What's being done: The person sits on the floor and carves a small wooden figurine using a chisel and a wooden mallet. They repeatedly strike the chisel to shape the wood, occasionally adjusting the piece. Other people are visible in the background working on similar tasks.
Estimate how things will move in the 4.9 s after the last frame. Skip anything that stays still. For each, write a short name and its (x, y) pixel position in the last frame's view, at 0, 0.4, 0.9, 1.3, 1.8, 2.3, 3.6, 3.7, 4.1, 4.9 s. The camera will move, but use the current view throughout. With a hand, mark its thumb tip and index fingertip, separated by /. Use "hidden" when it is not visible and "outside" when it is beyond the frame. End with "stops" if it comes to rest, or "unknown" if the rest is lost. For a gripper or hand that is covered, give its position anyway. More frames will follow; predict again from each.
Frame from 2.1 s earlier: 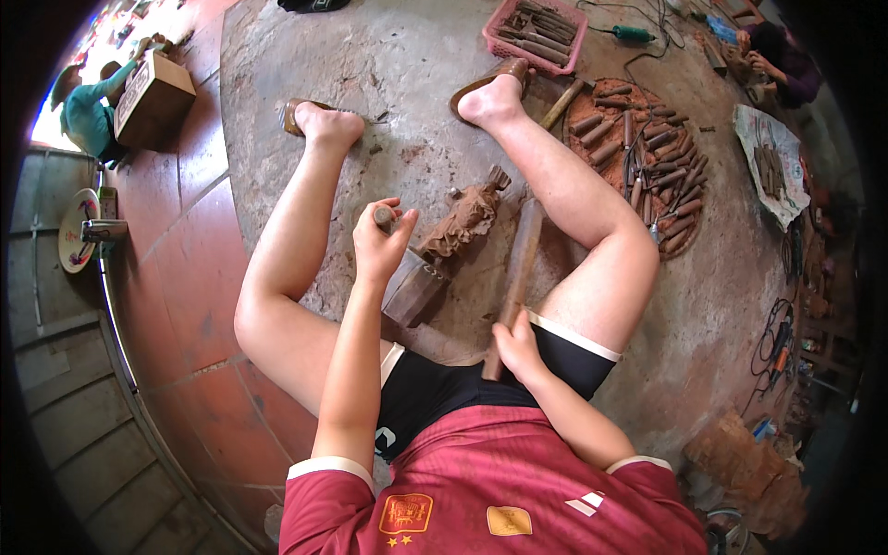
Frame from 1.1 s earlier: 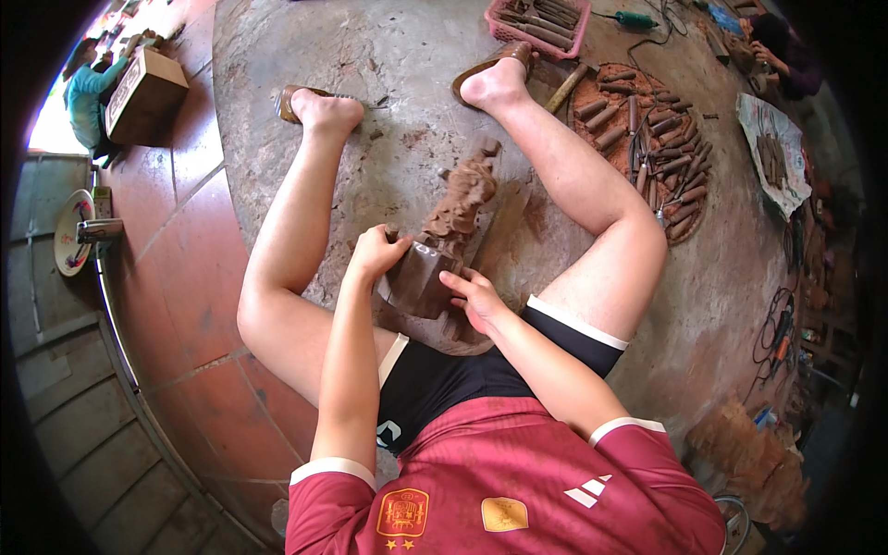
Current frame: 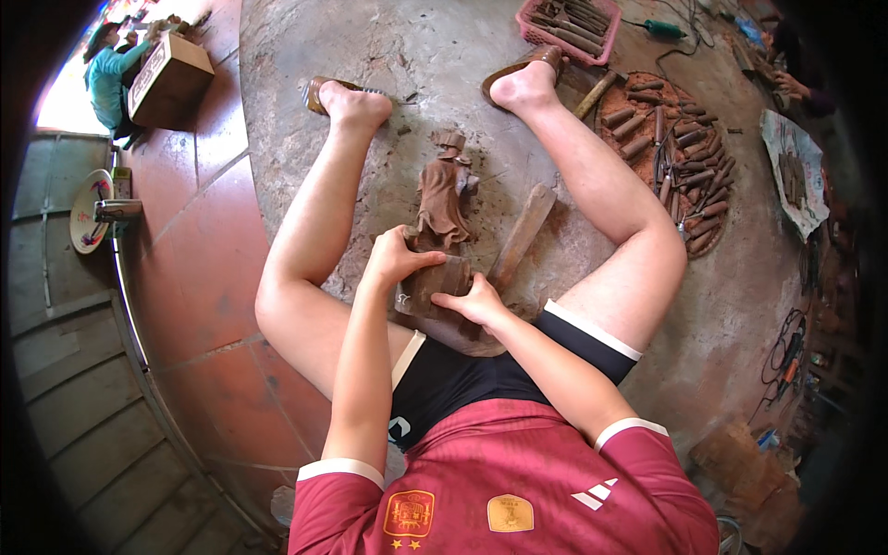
carved wooden figurine on block base: (441, 226) (447, 271) stops
wooden-handled chisel: (408, 236) (470, 270) (527, 262) (515, 265) (487, 256) (426, 223) hidden hidden (460, 217) hidden
long flat wooden mallet: (516, 250) (517, 246) (536, 244) (570, 285) (577, 260) (491, 236) (483, 235) (488, 226) (499, 225) (483, 257)
left hand: (441, 255)/(416, 245) (499, 260)/(473, 263) (516, 272)/(527, 248) (525, 261)/(513, 256) (509, 240)/(488, 252) (452, 217)/(449, 227) (478, 207)/(474, 190) (485, 209)/(482, 194) (479, 217)/(477, 205) (489, 221)/(480, 221)
right hand: (435, 300)/(471, 278) (484, 290)/(505, 293) (521, 267)/(519, 265) (569, 338)/(554, 310) (572, 349)/(584, 314) (547, 333)/(560, 268) (548, 329)/(551, 270) (546, 331)/(556, 272) (541, 319)/(554, 265) (541, 332)/(543, 278)

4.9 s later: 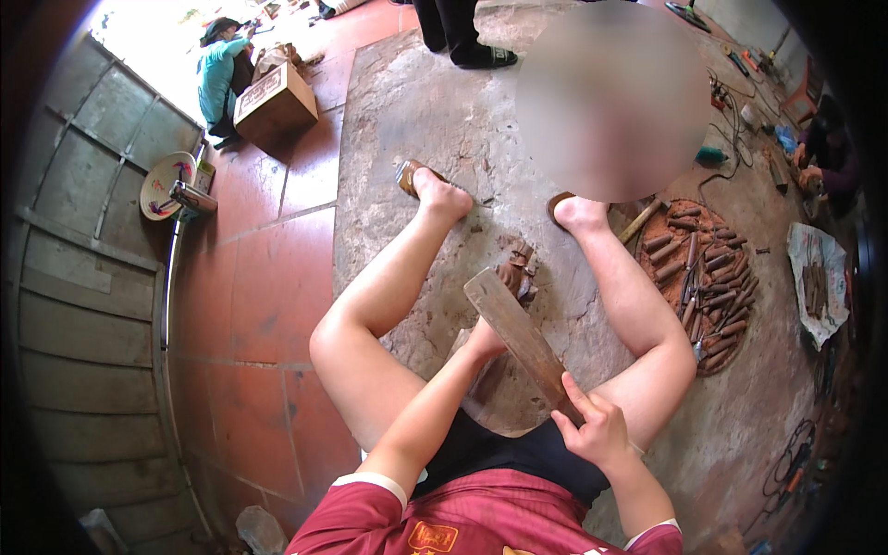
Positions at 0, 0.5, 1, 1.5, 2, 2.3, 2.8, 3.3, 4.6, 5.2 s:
wooden-handled chisel: hidden hidden (480, 310) (482, 310) (488, 310) (491, 311) (498, 317) (488, 318) (525, 340) (496, 329)
long flat wooden mallet: (524, 344) (524, 347) (561, 339) (590, 332) (570, 339) (559, 335) (557, 332) (546, 334) (548, 330) (538, 334)
left hand: (533, 321)/(525, 319) (528, 325)/(525, 313) (504, 301)/(493, 317) (505, 302)/(494, 316) (512, 306)/(501, 317) (515, 307)/(504, 317) (521, 313)/(508, 322) (513, 311)/(500, 321) (539, 345)/(529, 338) (518, 327)/(505, 334)
right hand: (557, 417)/(568, 370) (553, 421)/(564, 377) (568, 415)/(592, 367) (583, 402)/(608, 361) (567, 389)/(587, 355) (547, 367)/(568, 342) (540, 359)/(570, 335) (530, 371)/(566, 346) (533, 366)/(554, 358) (528, 374)/(549, 363)

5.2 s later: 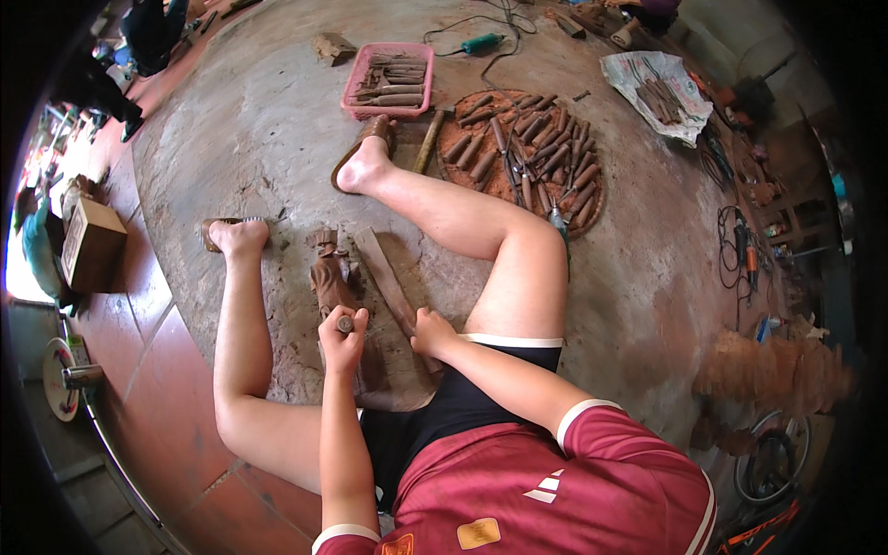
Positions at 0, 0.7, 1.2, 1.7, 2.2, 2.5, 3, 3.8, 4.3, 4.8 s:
wooden-handled chisel: (344, 325) (278, 336) (323, 327) (324, 329) (329, 317) (354, 319) (363, 308) (315, 317) (283, 323) (294, 308)
long flat wooden mallet: (395, 298) (405, 301) (407, 295) (409, 295) (418, 290) (420, 293) (414, 314) (374, 309) (372, 289) (360, 300)
left hand: (361, 310)/(355, 323) (240, 340)/(259, 341) (339, 304)/(340, 325) (339, 305)/(339, 329) (343, 297)/(342, 318) (362, 300)/(359, 316) (369, 303)/(362, 299) (350, 298)/(349, 298) (294, 299)/(299, 321) (310, 304)/(304, 299)
right hand: (410, 338)/(423, 316) (414, 338)/(425, 318) (415, 339)/(434, 313) (414, 337)/(431, 319) (419, 319)/(418, 312) (443, 367)/(440, 339) (440, 358)/(448, 337) (434, 350)/(443, 334) (431, 349)/(432, 330) (428, 359)/(431, 335)

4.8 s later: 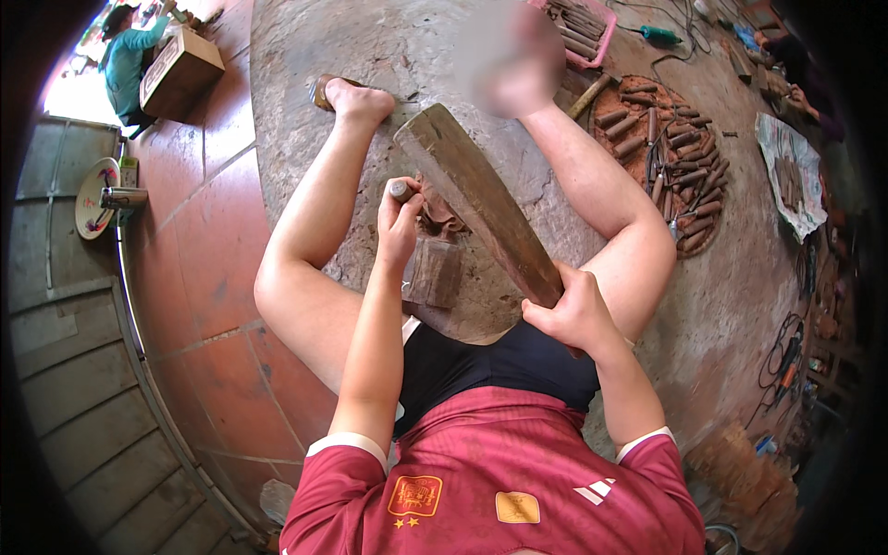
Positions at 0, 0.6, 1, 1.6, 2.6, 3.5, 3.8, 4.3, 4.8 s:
wooden-handled chisel: (401, 190) (415, 200) (420, 206) (422, 205) (421, 209) (400, 206) (416, 196) (393, 196) (411, 195)
long flat wooden mallet: (486, 211) (497, 225) (490, 228) (494, 231) (496, 240) (512, 227) (514, 233) (525, 226) (483, 222)
left hand: (419, 193)/(416, 185) (437, 187)/(438, 192) (439, 190)/(438, 191) (440, 190)/(439, 194) (438, 191)/(436, 199) (417, 191)/(417, 194) (426, 193)/(425, 189) (409, 188)/(409, 193) (426, 193)/(423, 194)
right hand: (528, 301)/(537, 279) (528, 303)/(535, 283) (524, 304)/(535, 291) (525, 310)/(534, 295) (519, 316)/(530, 303) (524, 307)/(536, 297) (524, 312)/(538, 300) (531, 309)/(541, 294) (513, 306)/(527, 284)

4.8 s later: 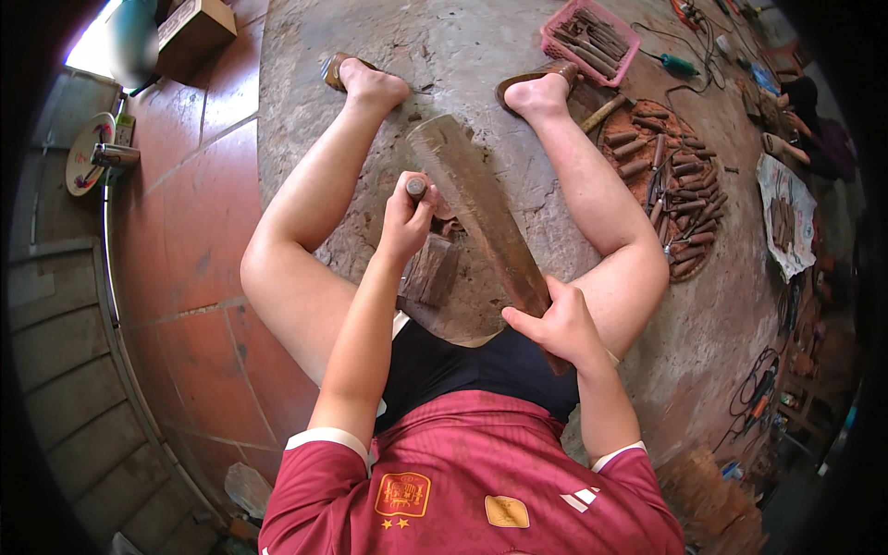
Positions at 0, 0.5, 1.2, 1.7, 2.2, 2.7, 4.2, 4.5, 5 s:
wooden-handled chisel: (416, 187) (424, 192) (420, 186) (421, 182) (423, 193) (407, 210) (400, 202) (404, 197) (395, 215)
long flat wooden mallet: (488, 225) (483, 220) (482, 211) (486, 197) (461, 191) (443, 199) (448, 195) (448, 195) (429, 193)
left hand: (432, 188)/(428, 188) (436, 197)/(440, 183) (436, 191)/(435, 184) (441, 187)/(439, 178) (440, 191)/(439, 178) (427, 208)/(430, 186) (426, 202)/(430, 193) (427, 197)/(428, 181) (433, 208)/(435, 194)
right hand: (509, 312)/(524, 291) (510, 309)/(528, 284) (514, 305)/(532, 283) (517, 292)/(539, 223) (508, 292)/(507, 228) (499, 302)/(497, 238) (509, 301)/(507, 235) (509, 299)/(507, 231) (495, 300)/(490, 240)

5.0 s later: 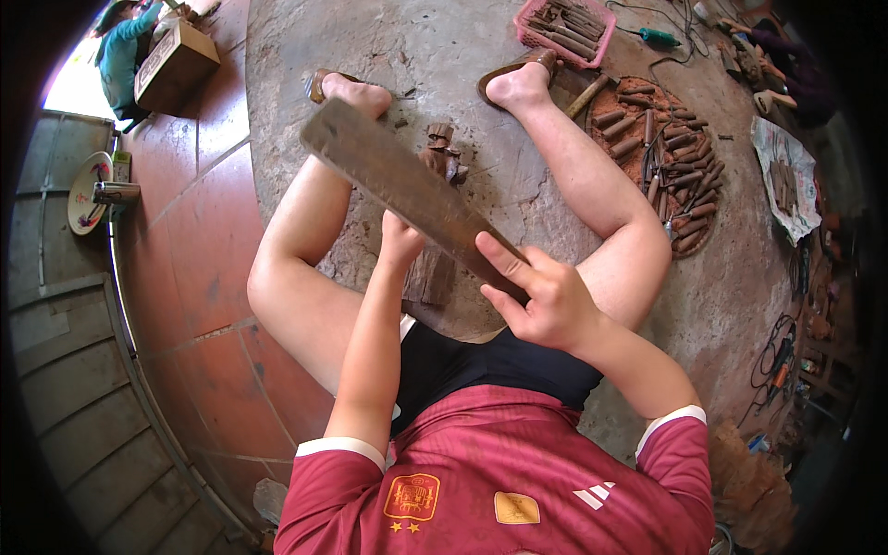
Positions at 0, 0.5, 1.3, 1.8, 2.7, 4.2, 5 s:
wooden-handled chisel: (390, 222) (385, 238) (389, 235) (394, 219) (390, 216) (398, 207) (403, 205)
long flat wooden mallet: (413, 197) (429, 238) (402, 291) (420, 261) (439, 198) (478, 222) (474, 223)
left hand: (425, 211)/(426, 197) (406, 221)/(401, 213) (413, 219)/(399, 226) (409, 211)/(395, 215) (412, 200)/(406, 210) (422, 201)/(413, 208) (430, 198)/(418, 217)
right hand: (492, 295)/(478, 236) (493, 305)/(468, 261) (476, 336)/(448, 314) (476, 323)/(450, 293) (505, 308)/(505, 248) (513, 312)/(523, 253) (513, 312)/(517, 251)

